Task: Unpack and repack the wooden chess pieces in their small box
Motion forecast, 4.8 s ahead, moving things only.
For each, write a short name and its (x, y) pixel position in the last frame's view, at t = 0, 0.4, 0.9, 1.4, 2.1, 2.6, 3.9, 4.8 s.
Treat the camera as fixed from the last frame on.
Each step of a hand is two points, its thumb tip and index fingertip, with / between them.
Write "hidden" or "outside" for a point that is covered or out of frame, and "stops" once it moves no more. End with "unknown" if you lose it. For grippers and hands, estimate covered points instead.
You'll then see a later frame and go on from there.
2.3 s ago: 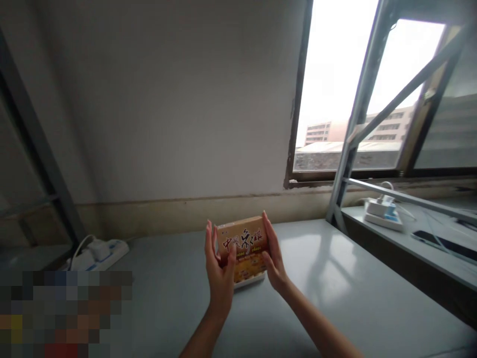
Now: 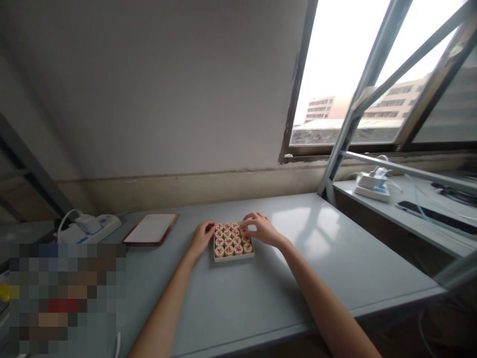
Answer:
round wooden chess piece: (243, 226) (248, 224) (259, 218) (260, 217) (261, 216) (261, 216) hidden hidden
round wooden chess piece: hidden (246, 238) (246, 238) (251, 230) (262, 223) (262, 223) hidden hidden
round wooden chess piece: (247, 247) (247, 247) (247, 247) (247, 247) (247, 246) (266, 237) hidden hidden
right hand: (243, 233)/(241, 229) (248, 225)/(250, 223) (252, 221)/(252, 220) (251, 232)/(252, 228) (251, 255)/(248, 245) (266, 237)/(271, 233) (276, 207)/(275, 203) (267, 217)/(264, 208)

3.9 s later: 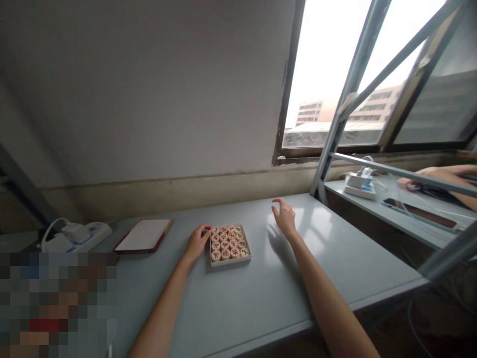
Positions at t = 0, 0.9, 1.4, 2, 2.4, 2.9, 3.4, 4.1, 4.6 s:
round wooden chess piece: hidden hidden (237, 257) (237, 257) (237, 257) (237, 257) (251, 235) hidden hidden
round wooden chess piece: hidden hidden hidden hidden hidden hidden hidden (226, 233) (246, 217)
right hand: (271, 208)/(270, 204) (262, 218)/(259, 210) (239, 242)/(233, 235) (262, 224)/(253, 219) (241, 248)/(233, 241) (263, 229)/(257, 223) (252, 243)/(249, 235) (230, 236)/(225, 229) (246, 220)/(247, 217)

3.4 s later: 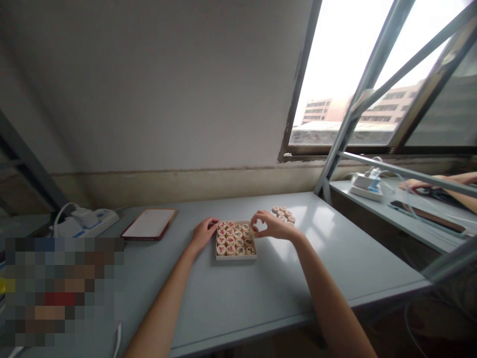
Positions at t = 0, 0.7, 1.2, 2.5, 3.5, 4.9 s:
round wooden chess piece: hidden (231, 225) (250, 211) hidden hidden hidden
right hand: (256, 237)/(253, 229) (234, 229)/(229, 222) (251, 214)/(251, 211) (271, 218)/(266, 212) (270, 219)/(265, 215) (263, 217)/(261, 207)

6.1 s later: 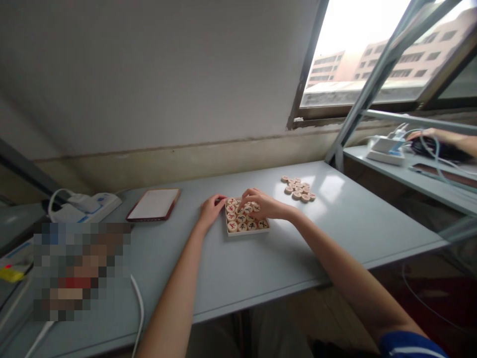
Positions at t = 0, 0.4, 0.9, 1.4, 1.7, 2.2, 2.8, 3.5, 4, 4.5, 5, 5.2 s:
round wooden chess piece: hidden (233, 205) (236, 205) (259, 183) hidden hidden hidden hidden hidden hidden hidden hidden
round wooden chess piece: hidden hidden hidden hidden hidden hidden hidden hidden hidden hidden (240, 219) (261, 198)
right hand: (249, 214)/(239, 209) (241, 207)/(229, 199) (240, 209)/(233, 205) (262, 186)/(258, 182) (280, 179)/(274, 175) (246, 208)/(238, 203) (257, 200)/(244, 198) (288, 184)/(284, 185) (289, 184)/(284, 183) (273, 186)/(269, 182) (244, 222)/(235, 215) (261, 204)/(255, 196)

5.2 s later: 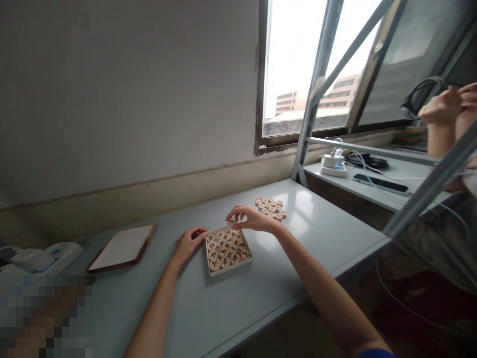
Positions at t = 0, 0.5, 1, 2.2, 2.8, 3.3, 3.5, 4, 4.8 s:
round wooden chess piece: (231, 224) (272, 220) (272, 221) hidden hidden hidden hidden hidden hidden
round wooden chess piece: hidden hidden hidden hidden hidden hidden (234, 232) (235, 232) (242, 206)
left hand: (208, 232)/(208, 233) (208, 232)/(208, 233) (207, 232)/(208, 233) (206, 233)/(208, 233) (206, 233)/(208, 233) (206, 233)/(208, 233) (206, 233)/(208, 233) (205, 234)/(204, 224) (207, 234)/(208, 233)
right hand: (234, 229)/(228, 223) (273, 222)/(268, 220) (218, 251)/(204, 250) (281, 224)/(278, 220) (280, 218)/(288, 218) (245, 228)/(244, 224) (234, 230)/(235, 229) (236, 230)/(235, 229) (243, 205)/(242, 202)

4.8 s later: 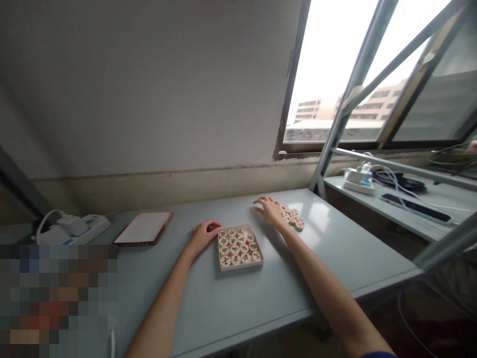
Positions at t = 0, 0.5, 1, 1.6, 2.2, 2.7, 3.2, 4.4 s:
round wooden chess piece: (256, 208) (262, 208) (268, 208) hidden hidden hidden hidden hidden
round wooden chess piece: hidden hidden (253, 238) (267, 212) hidden hidden hidden hidden
round wooden chess piece: hidden hidden hidden hidden hidden (251, 246) (269, 220) (285, 228)
right hand: (257, 207)/(256, 204) (254, 227)/(250, 224) (253, 243)/(249, 234) (267, 211)/(267, 210) (252, 227)/(252, 225) (252, 250)/(250, 241) (269, 218)/(273, 216) (254, 270)/(251, 264)

